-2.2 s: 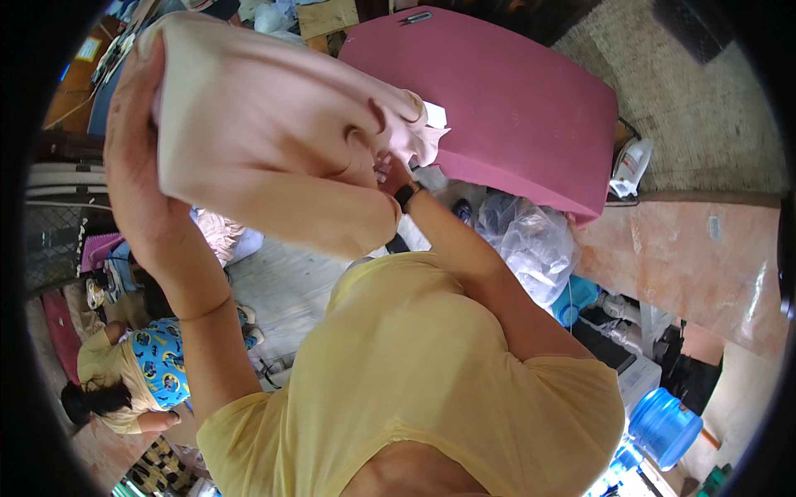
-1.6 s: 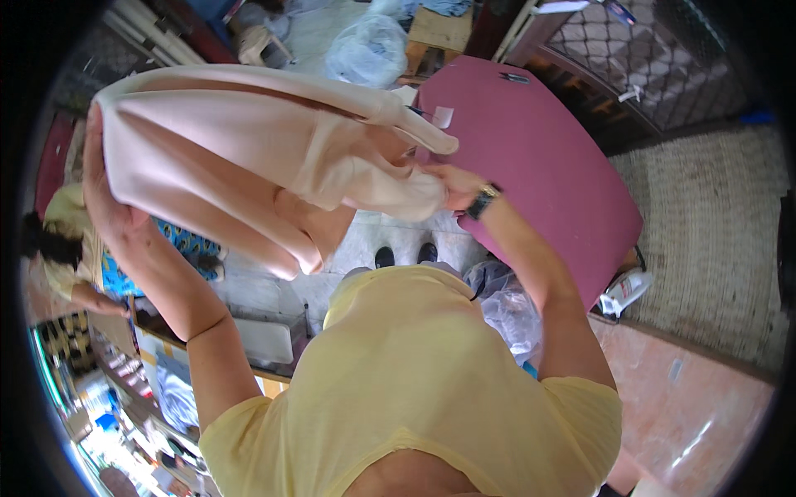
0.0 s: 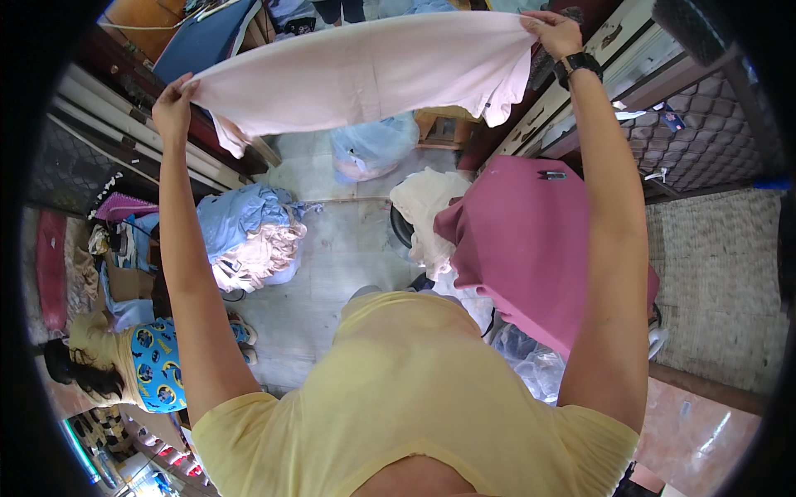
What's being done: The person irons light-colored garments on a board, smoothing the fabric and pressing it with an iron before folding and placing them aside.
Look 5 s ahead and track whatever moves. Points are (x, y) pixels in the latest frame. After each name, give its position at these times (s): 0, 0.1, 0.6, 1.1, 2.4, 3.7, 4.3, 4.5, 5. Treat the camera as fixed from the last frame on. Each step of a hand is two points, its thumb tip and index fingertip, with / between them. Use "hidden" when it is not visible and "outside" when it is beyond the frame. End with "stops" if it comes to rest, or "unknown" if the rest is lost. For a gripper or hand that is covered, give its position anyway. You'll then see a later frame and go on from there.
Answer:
pale pink blouse: (367, 75) (361, 84) (367, 126) (389, 68) (439, 69) (444, 110) (439, 102) (442, 109) (442, 109)
left hand: (194, 80)/(190, 74) (189, 87)/(187, 82) (248, 119)/(244, 120) (283, 78)/(287, 77) (370, 67)/(374, 67) (422, 83)/(419, 74) (415, 69)/(407, 68) (413, 90)/(403, 79) (414, 132)/(407, 138)
right hand: (519, 18)/(521, 11) (501, 32)/(500, 21) (473, 98)/(478, 95) (475, 69)/(475, 66) (511, 86)/(515, 87) (481, 95)/(480, 85) (483, 81)/(483, 76) (487, 102)/(490, 100) (471, 117)/(478, 109)

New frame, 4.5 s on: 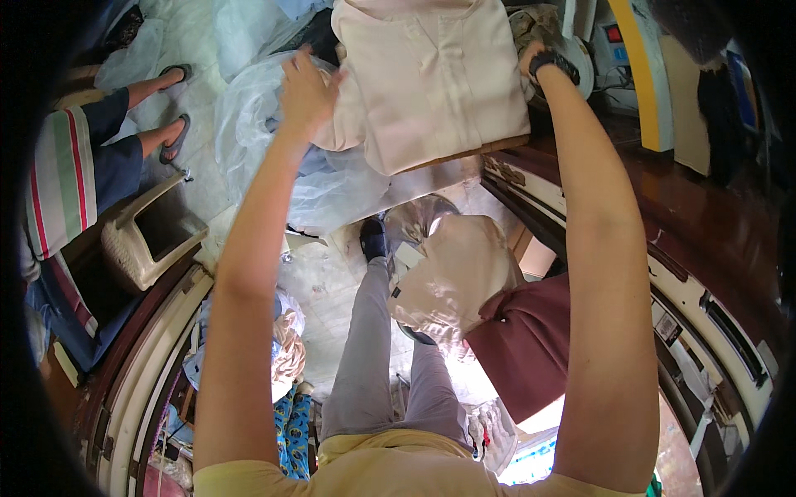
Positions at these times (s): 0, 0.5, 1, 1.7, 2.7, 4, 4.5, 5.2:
pale pink blouse: (453, 273) (453, 273) (442, 261) (420, 272) (424, 440) (604, 476) (654, 438) (592, 351)
left hand: (345, 78)/(311, 57) (387, 178)/(374, 179) (422, 320)/(417, 310) (427, 346)/(417, 341) outside/(430, 496) outside outside (535, 404)/(533, 405)
right hand: (523, 58)/(525, 47) (500, 117)/(514, 92) (430, 334)/(439, 323) (448, 327)/(455, 323) (411, 445)/(425, 431) (642, 484)/(648, 484) (676, 437)/(684, 434) (622, 367)/(628, 360)

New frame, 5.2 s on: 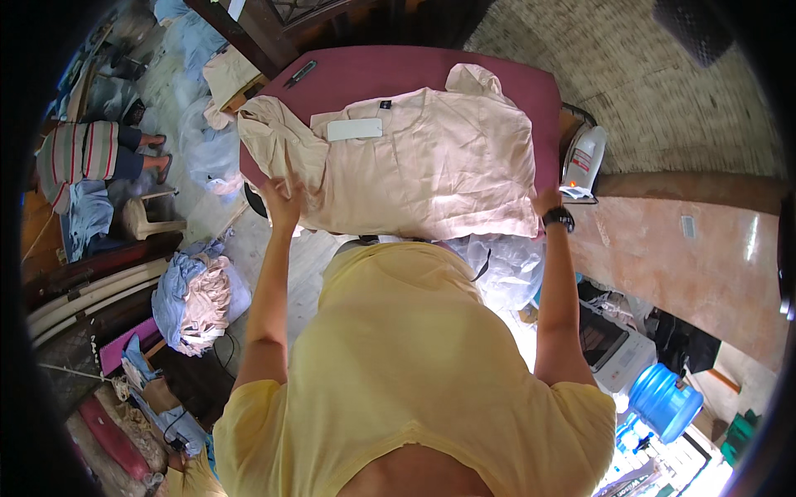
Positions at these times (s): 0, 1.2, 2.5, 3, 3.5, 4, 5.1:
pale pink blouse: (417, 168) (407, 129) (323, 61) (340, 158) (416, 132) (420, 143) (419, 134)
left hand: (302, 191)/(284, 178) (316, 177)/(306, 178) (64, 221)/(67, 193) (213, 385)/(188, 360) (500, 255)/(495, 247) (286, 214)/(268, 207) (290, 201)/(276, 201)
right hand: (528, 200)/(538, 194) (513, 144)/(522, 146) unknown

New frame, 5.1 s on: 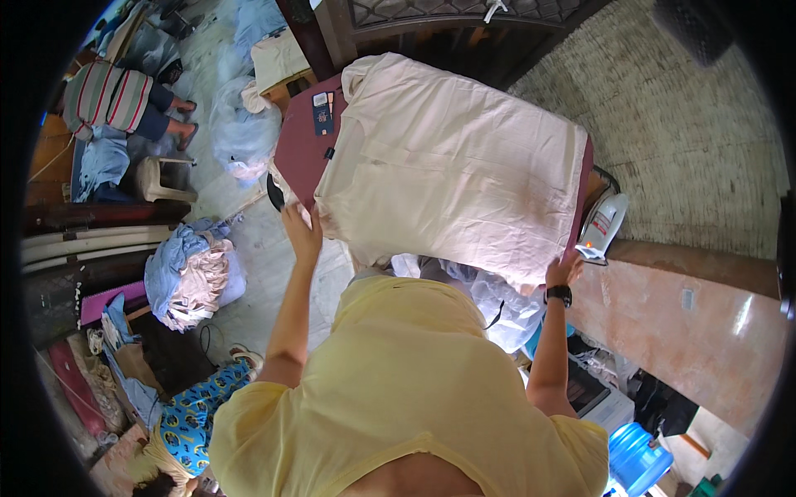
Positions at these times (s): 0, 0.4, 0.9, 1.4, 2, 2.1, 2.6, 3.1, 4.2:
left hand: (314, 207)/(300, 203) (338, 83)/(328, 76) (431, 45)/(441, 38) (382, 86)/(382, 78) (347, 70)/(339, 63) (346, 81)/(336, 71) (325, 126)/(310, 120) (318, 163)/(308, 165) (311, 190)/(306, 190)
right hand: (557, 258)/(568, 252) (548, 167)/(563, 157) (562, 155)/(578, 153) (565, 138)/(579, 137) (575, 131)/(581, 134) (572, 135)/(580, 135) (565, 192)/(572, 191) (567, 199)/(578, 201) (536, 276)/(537, 281)

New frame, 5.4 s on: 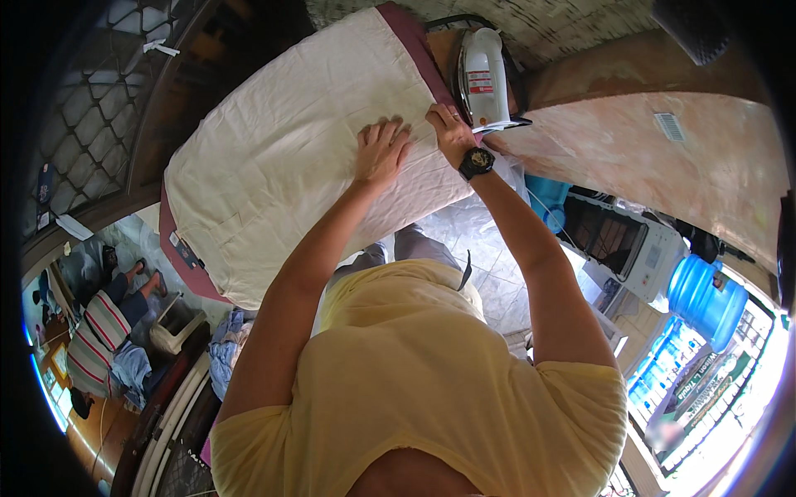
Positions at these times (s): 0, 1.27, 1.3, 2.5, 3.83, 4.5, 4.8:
pale pink blouse: (305, 155) (303, 155) (303, 155) (297, 172) (308, 163) (302, 165) (302, 167)
white electric iron: (484, 80) (486, 78) (483, 77) (439, 104) (412, 111) (389, 118) (427, 117)
left hand: (410, 141)/(408, 127) (433, 155)/(430, 121) (433, 155)/(429, 121) (232, 247)/(224, 249) (210, 235)/(212, 243) stops
right hand: (438, 126)/(428, 116) (477, 53)/(494, 51) (472, 50)/(490, 48) (422, 94)/(451, 81) (413, 130)/(423, 100) (394, 132)/(399, 99) (432, 135)/(436, 104)

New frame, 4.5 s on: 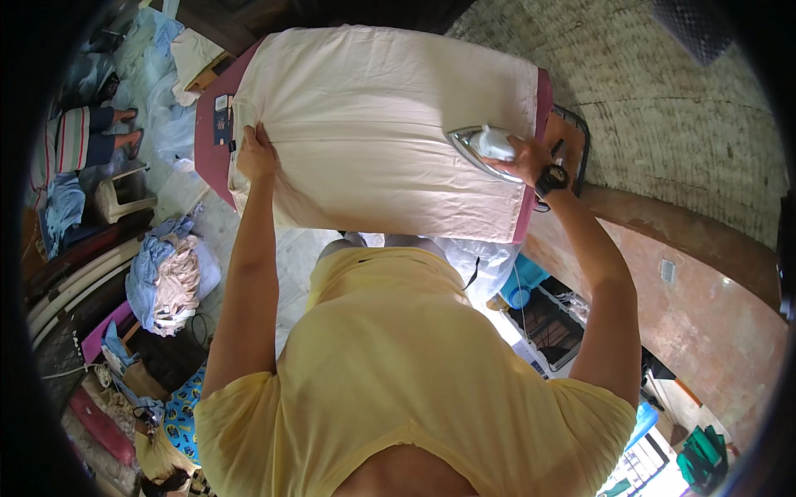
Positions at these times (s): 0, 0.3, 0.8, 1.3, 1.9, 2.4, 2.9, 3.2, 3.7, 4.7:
pale pink blouse: (386, 130) (385, 132) (385, 131) (374, 130) (376, 135) (367, 140) (365, 135) (366, 129) (365, 124) (362, 134)
white electric iron: (493, 152) (517, 170) (453, 154) (349, 140) (284, 128) (278, 124) (312, 152) (290, 159) (281, 161) (280, 174)
left hand: (261, 124)/(254, 134) (261, 125)/(254, 137) (260, 125)/(255, 134) (262, 122)/(252, 134) (263, 150)/(257, 153) (260, 155)/(255, 156) (257, 157)/(252, 159) (257, 163)/(253, 158) (256, 167)/(253, 156) (257, 145)/(255, 143)
right hand: (492, 164)/(509, 144) (514, 186)/(530, 166) (451, 168)/(469, 148) (344, 154)/(363, 127) (267, 141)/(289, 112) (264, 139)/(284, 110) (306, 165)/(321, 139) (277, 174)/(292, 147) (273, 177)/(291, 152) (260, 176)/(287, 180)

